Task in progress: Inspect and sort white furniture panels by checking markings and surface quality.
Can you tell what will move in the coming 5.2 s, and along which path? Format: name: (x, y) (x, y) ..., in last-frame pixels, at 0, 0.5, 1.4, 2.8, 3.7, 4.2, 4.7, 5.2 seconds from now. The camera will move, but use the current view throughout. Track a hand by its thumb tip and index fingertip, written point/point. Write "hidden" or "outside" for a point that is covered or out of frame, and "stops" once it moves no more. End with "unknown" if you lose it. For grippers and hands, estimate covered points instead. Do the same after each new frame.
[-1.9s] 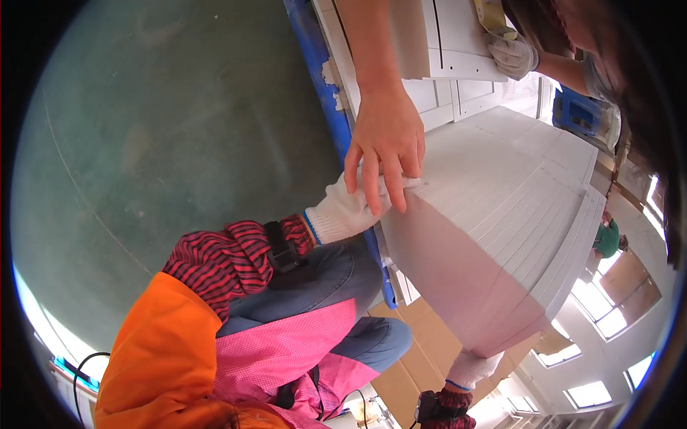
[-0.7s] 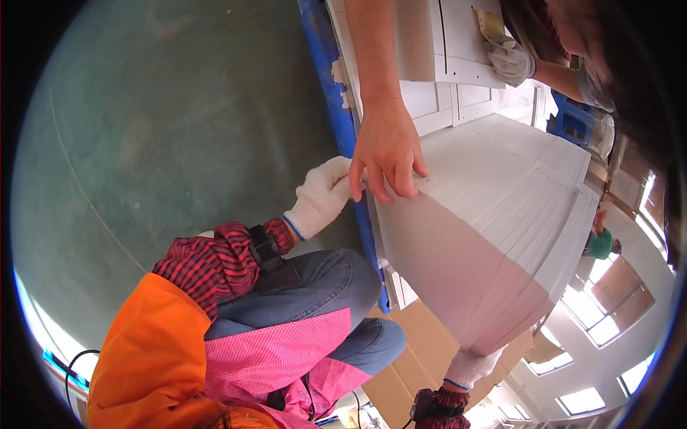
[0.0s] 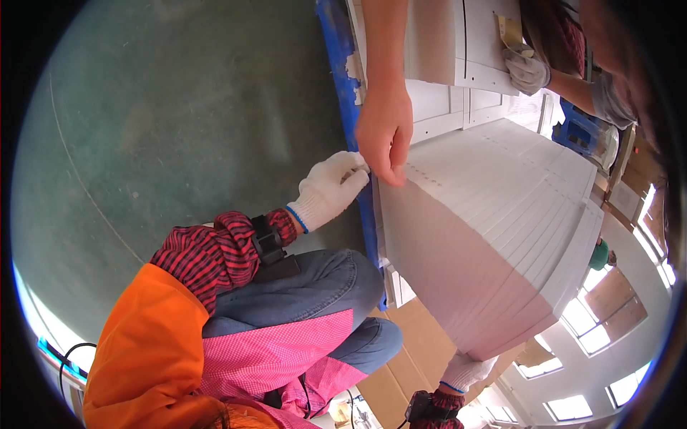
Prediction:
left hand: (362, 176)/(365, 171) (381, 177)/(394, 151) (386, 185)/(388, 180) (408, 217)/(427, 196) (414, 224)/(435, 180) (413, 218)/(431, 178) (411, 211)/(430, 176) (413, 211)/(443, 190)

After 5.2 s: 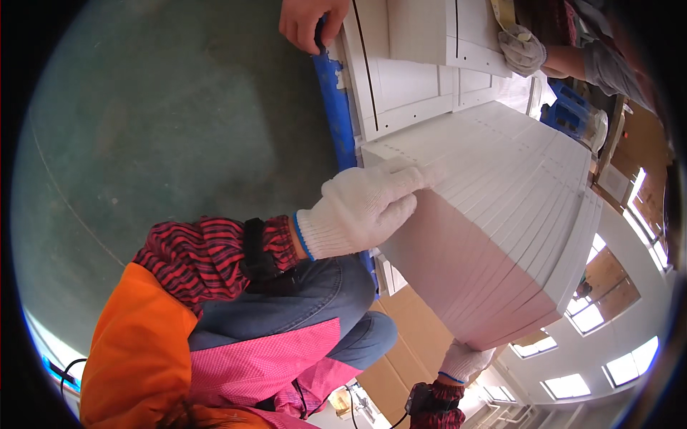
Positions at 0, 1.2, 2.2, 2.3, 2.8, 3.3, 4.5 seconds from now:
left hand: (404, 199)/(436, 176) (447, 225)/(429, 196) (452, 220)/(429, 193) (446, 218)/(429, 190) (432, 196)/(414, 177) (408, 129)/(392, 116) (428, 156)/(394, 111)
right hand: (494, 335)/(490, 322) (493, 337)/(491, 322) (497, 334)/(489, 315) (496, 333)/(487, 315) (488, 327)/(480, 311) (368, 260)/(365, 245) (362, 253)/(373, 247)

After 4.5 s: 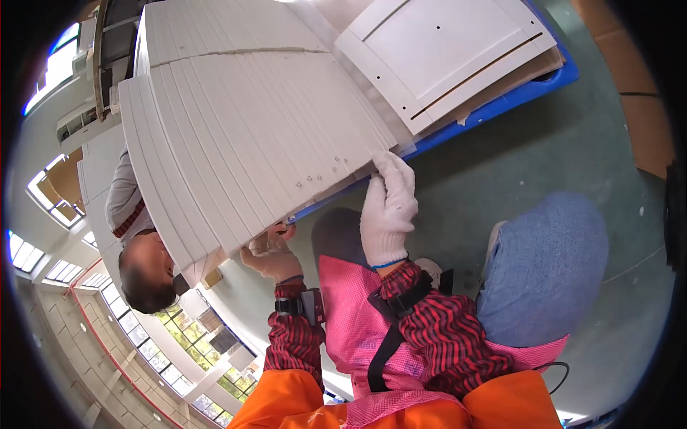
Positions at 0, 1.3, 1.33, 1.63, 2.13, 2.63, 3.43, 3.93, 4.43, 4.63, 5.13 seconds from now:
stack of white furniture panels: (231, 150) (231, 150) (231, 150) (231, 150) (231, 150) (231, 150) (231, 165) (239, 181) (249, 194) (254, 196) (273, 187)
left hand: (240, 246)/(255, 226) (240, 247)/(258, 228) (241, 248)/(259, 229) (241, 247)/(258, 230) (241, 243)/(257, 226) (242, 242)/(255, 224) (265, 236)/(258, 228) (258, 230)/(257, 223) (263, 227)/(263, 227) stops
right hand: (380, 177)/(378, 155) (351, 191)/(343, 168) (351, 192)/(343, 168) (349, 193)/(341, 170) (348, 200)/(339, 177) (348, 196)/(339, 175) (349, 186)/(340, 170) (343, 168)/(344, 156) (338, 177)/(352, 149) (336, 178)/(362, 147) (346, 166)/(367, 144)

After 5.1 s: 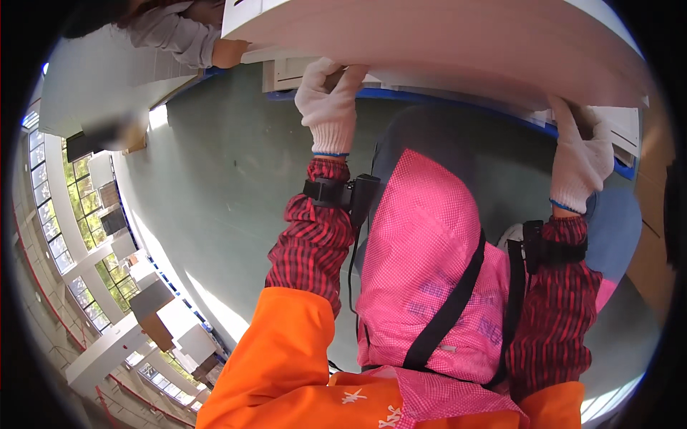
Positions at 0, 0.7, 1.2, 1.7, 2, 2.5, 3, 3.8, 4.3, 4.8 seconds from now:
stack of white furniture panels: (429, 38) (459, 20) outside outside outside outside outside outside outside outside
left hand: (358, 64)/(351, 57) (342, 72)/(346, 68) (367, 66)/(363, 46) (415, 54)/(404, 36) (399, 62)/(395, 43) (405, 56)/(400, 37) (393, 46)/(385, 31) (384, 54)/(369, 28) (415, 63)/(383, 32) (406, 56)/(375, 41)
right hand: (557, 98)/(569, 100) (558, 107)/(563, 108) (584, 100)/(583, 105) (608, 110)/(604, 108) (613, 116)/(611, 118) (614, 121)/(612, 117) (614, 119)/(614, 117) (598, 110)/(619, 102) (580, 93)/(598, 90) (574, 93)/(590, 70)

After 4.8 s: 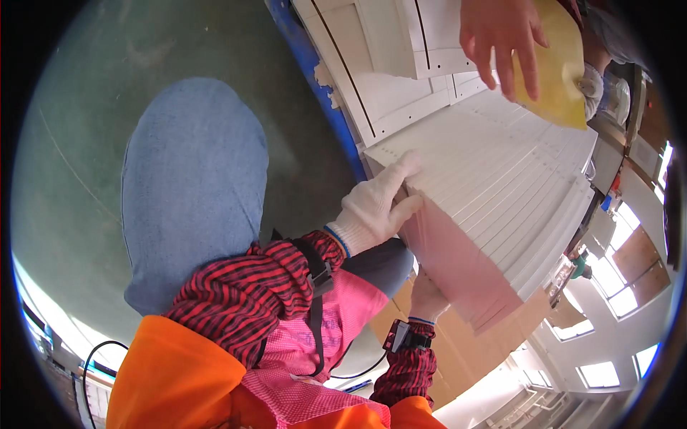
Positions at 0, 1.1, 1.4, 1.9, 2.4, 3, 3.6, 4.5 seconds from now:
stack of white furniture panels: (497, 225) (495, 229) (493, 230) (492, 231) (477, 223) (469, 170) (476, 131) (458, 136)
left hand: (412, 203)/(411, 158) (419, 206)/(433, 185) (420, 209)/(432, 188) (411, 195)/(419, 167) (404, 179)/(420, 166) (389, 113)/(381, 96) (335, 73)/(355, 55) (321, 78)/(347, 65)
right hand: (428, 261)/(445, 259) (435, 268)/(448, 264) (433, 268)/(448, 265) (434, 272)/(440, 267) (426, 266)/(431, 265) (417, 256)/(417, 230) (401, 244)/(414, 222) (397, 264)/(416, 234)

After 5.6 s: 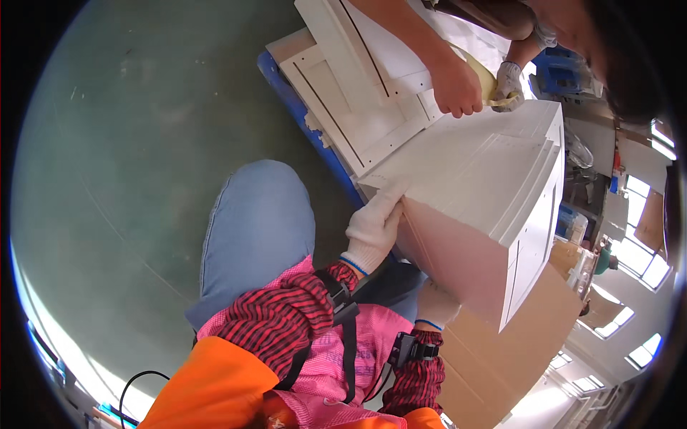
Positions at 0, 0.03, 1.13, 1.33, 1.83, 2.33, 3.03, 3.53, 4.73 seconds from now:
stack of white furniture panels: (478, 220) (479, 217) (484, 217) (485, 220) (487, 217) stops
left hand: (400, 204)/(405, 179) (399, 205)/(405, 179) (396, 207)/(397, 173) (395, 207)/(381, 166) (399, 210)/(391, 176) (400, 211)/(387, 179) (399, 215)/(387, 182) (400, 213)/(405, 186) (399, 208)/(404, 186)
right hand: (441, 279)/(450, 274) (440, 279)/(448, 275) (452, 285)/(457, 272) (459, 286)/(456, 271) (464, 285)/(461, 270) (456, 286)/(457, 273) (464, 284)/(458, 270) (452, 283)/(450, 272) (453, 288)/(454, 276)

